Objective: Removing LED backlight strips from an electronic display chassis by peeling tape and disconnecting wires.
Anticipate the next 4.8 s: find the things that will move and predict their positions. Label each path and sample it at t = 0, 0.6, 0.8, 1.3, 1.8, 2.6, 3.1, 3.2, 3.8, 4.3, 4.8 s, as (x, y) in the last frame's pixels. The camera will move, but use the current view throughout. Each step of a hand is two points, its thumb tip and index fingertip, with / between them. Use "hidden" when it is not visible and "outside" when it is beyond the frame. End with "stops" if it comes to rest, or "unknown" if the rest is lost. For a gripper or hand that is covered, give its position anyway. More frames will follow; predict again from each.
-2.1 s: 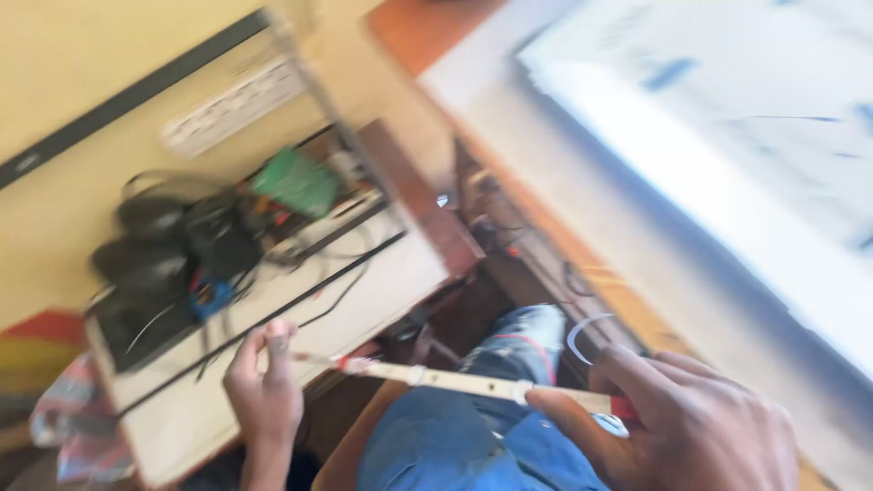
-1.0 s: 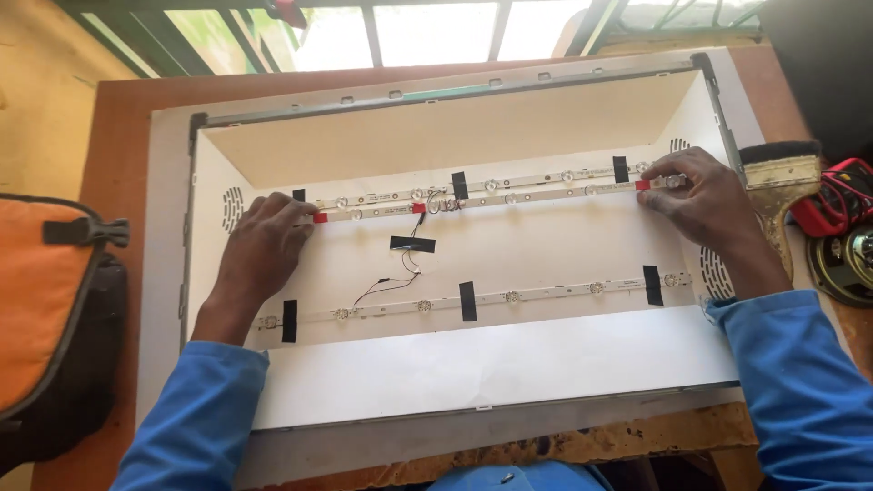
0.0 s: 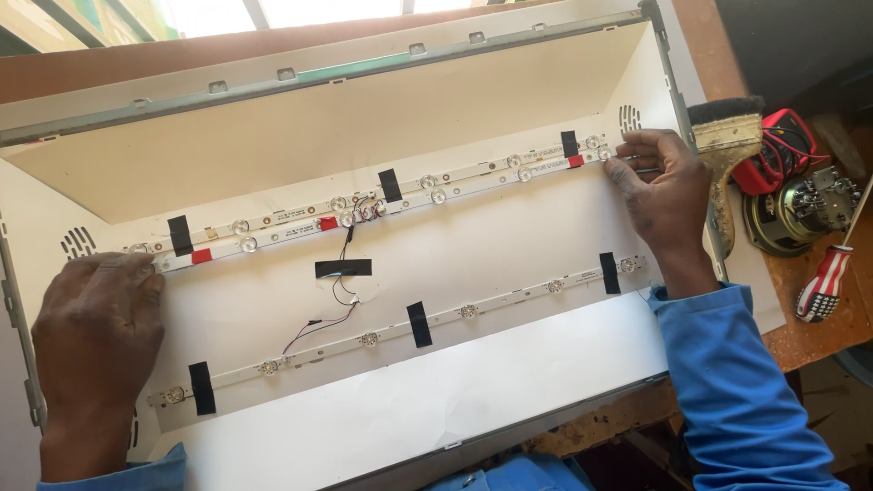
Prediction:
white LED strip with red tape tabs: (390, 209) (390, 201) (404, 222) (399, 254) (404, 246) stops
left hand: (144, 278)/(145, 257) (144, 277)/(134, 255) (162, 293)/(145, 282) (197, 324)/(187, 316) (363, 320)/(329, 241) (391, 289)/(349, 222) (393, 286)/(352, 221) (399, 284)/(355, 220) (408, 279)/(359, 217) (390, 277)/(353, 221) (386, 273)/(349, 223)
right hand: (608, 160)/(623, 138) (605, 160)/(610, 144) (610, 181)/(610, 166) (541, 198)/(544, 192) (382, 181)/(368, 167) (375, 178)/(361, 163) (384, 177)/(381, 167) (389, 171)/(385, 168) (379, 180)/(391, 171) (389, 176)/(380, 157) (382, 174)/(371, 156)

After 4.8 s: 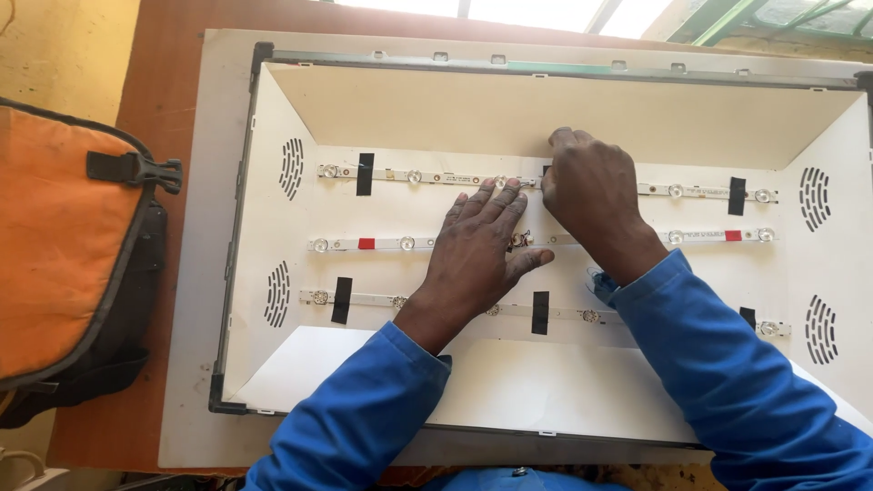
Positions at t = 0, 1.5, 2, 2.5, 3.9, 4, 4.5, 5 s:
left hand: (554, 252)/(522, 200) (555, 253)/(525, 200) (552, 253)/(524, 200) (548, 250)/(523, 202) (527, 217)/(528, 187) (526, 215)/(530, 184) (536, 194)/(552, 153) (532, 195)/(551, 154)
right hand: (566, 166)/(557, 148) (570, 166)/(571, 161) (560, 167)/(564, 171) (556, 161)/(560, 160) (566, 173)/(558, 156) (568, 172)/(560, 157) (567, 169)/(564, 160) (567, 168)/(563, 165)

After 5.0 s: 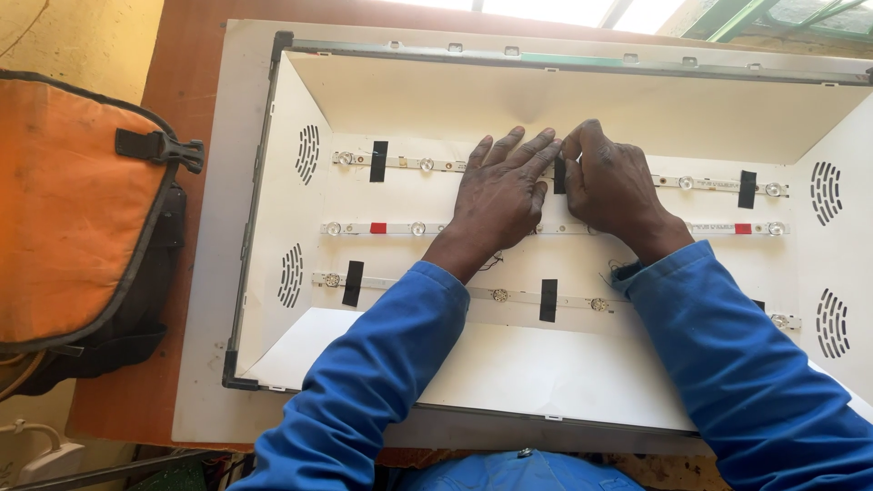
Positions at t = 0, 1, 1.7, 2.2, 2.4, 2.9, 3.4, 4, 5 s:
left hand: (540, 184)/(560, 144) (548, 175)/(559, 144) (550, 175)/(551, 167) (543, 177)/(545, 169) (551, 180)/(544, 169) (623, 190)/(588, 168) (700, 193)/(686, 167) (702, 184)/(698, 168) (709, 200)/(690, 170)
right hand: (575, 157)/(571, 154) (585, 175)/(577, 168) (589, 168)/(569, 163) (781, 176)/(750, 170) (768, 178)/(757, 175) (759, 173)/(750, 177) (758, 168)/(749, 167) (780, 177)/(772, 184) (776, 200)/(770, 179)

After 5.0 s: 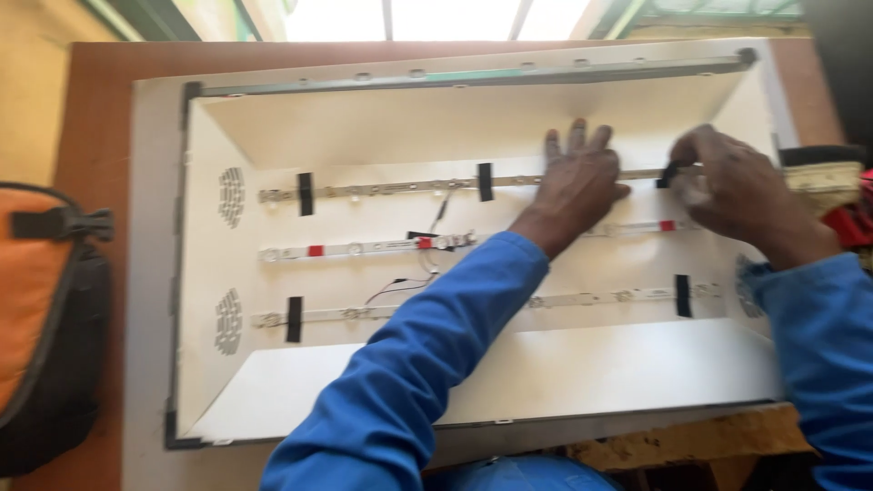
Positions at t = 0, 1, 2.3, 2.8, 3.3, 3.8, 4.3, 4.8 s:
beige LED backlight strip: (480, 183) (484, 183) (490, 182) (502, 185) (517, 200) (553, 194) (553, 188) (569, 185)
piece of black tape: (667, 175) (674, 175) (678, 185) (684, 188) (724, 195) outside hidden hidden
left hand: (629, 189)/(609, 163) (629, 193)/(602, 179) (655, 176)/(604, 191) (663, 176)/(598, 196) (655, 164)/(595, 187) (648, 169)/(597, 192) (636, 177)/(594, 194) (636, 183)/(598, 192)
right hand: (685, 183)/(677, 163) (684, 195)/(682, 156) (703, 174)/(697, 175) (713, 171)/(716, 186) (755, 176)/(780, 191) outside (806, 209)/(847, 168) (827, 203)/(834, 184)

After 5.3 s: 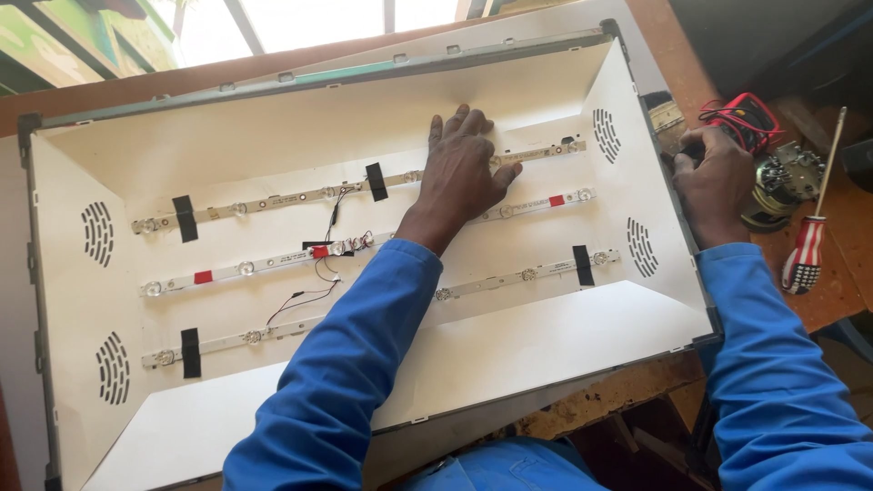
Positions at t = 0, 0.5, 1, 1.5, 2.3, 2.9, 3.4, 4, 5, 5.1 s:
beige LED backlight strip: (371, 184) (219, 238) (137, 279) outside outside outside outside outside outside outside
left hand: (520, 169)/(488, 173) (493, 167)/(490, 161) (459, 183)/(457, 189) (461, 183)/(452, 165) (290, 264)/(299, 246) (151, 247)/(103, 216) (157, 242)/(111, 217) (165, 234)/(118, 215) (162, 233)/(117, 213) (166, 233)/(129, 214)
right hand: (686, 157)/(685, 141) (647, 115)/(661, 98) (222, 196)/(217, 171) (180, 177)/(191, 184) (194, 217)/(166, 201) (196, 212)/(194, 203) (198, 214)/(191, 200) (193, 217)/(164, 195) (199, 213)/(160, 203) (197, 212)/(160, 202)

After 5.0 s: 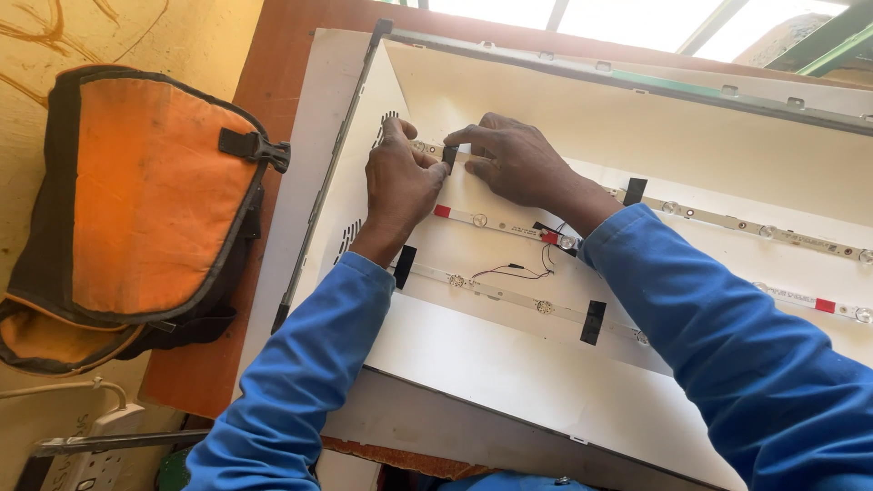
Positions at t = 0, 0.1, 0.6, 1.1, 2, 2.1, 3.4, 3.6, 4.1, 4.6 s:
beige LED backlight strip: (641, 200) (643, 199) (650, 195) (652, 199) (641, 199) (640, 201) (645, 201) (615, 194) (629, 200) (666, 213)
piece of black tape: (449, 158) (448, 158) (449, 155) (454, 144) (452, 141) (453, 141) (556, 110) (650, 151) outside outside
left hand: (437, 166)/(415, 135) (439, 167)/(420, 138) (440, 163)/(418, 138) (453, 142)/(427, 135) (437, 142)/(439, 136) (438, 145)/(440, 139) (447, 153)/(441, 143) (451, 160)/(439, 145) (477, 182)/(461, 167) (579, 236)/(558, 217)
right hand: (472, 162)/(447, 140) (470, 160)/(447, 139) (473, 160)/(451, 135) (467, 162)/(459, 144) (463, 136)/(456, 138) (464, 134)/(459, 137) (570, 114)/(553, 110) (699, 172)/(669, 157) outside outside

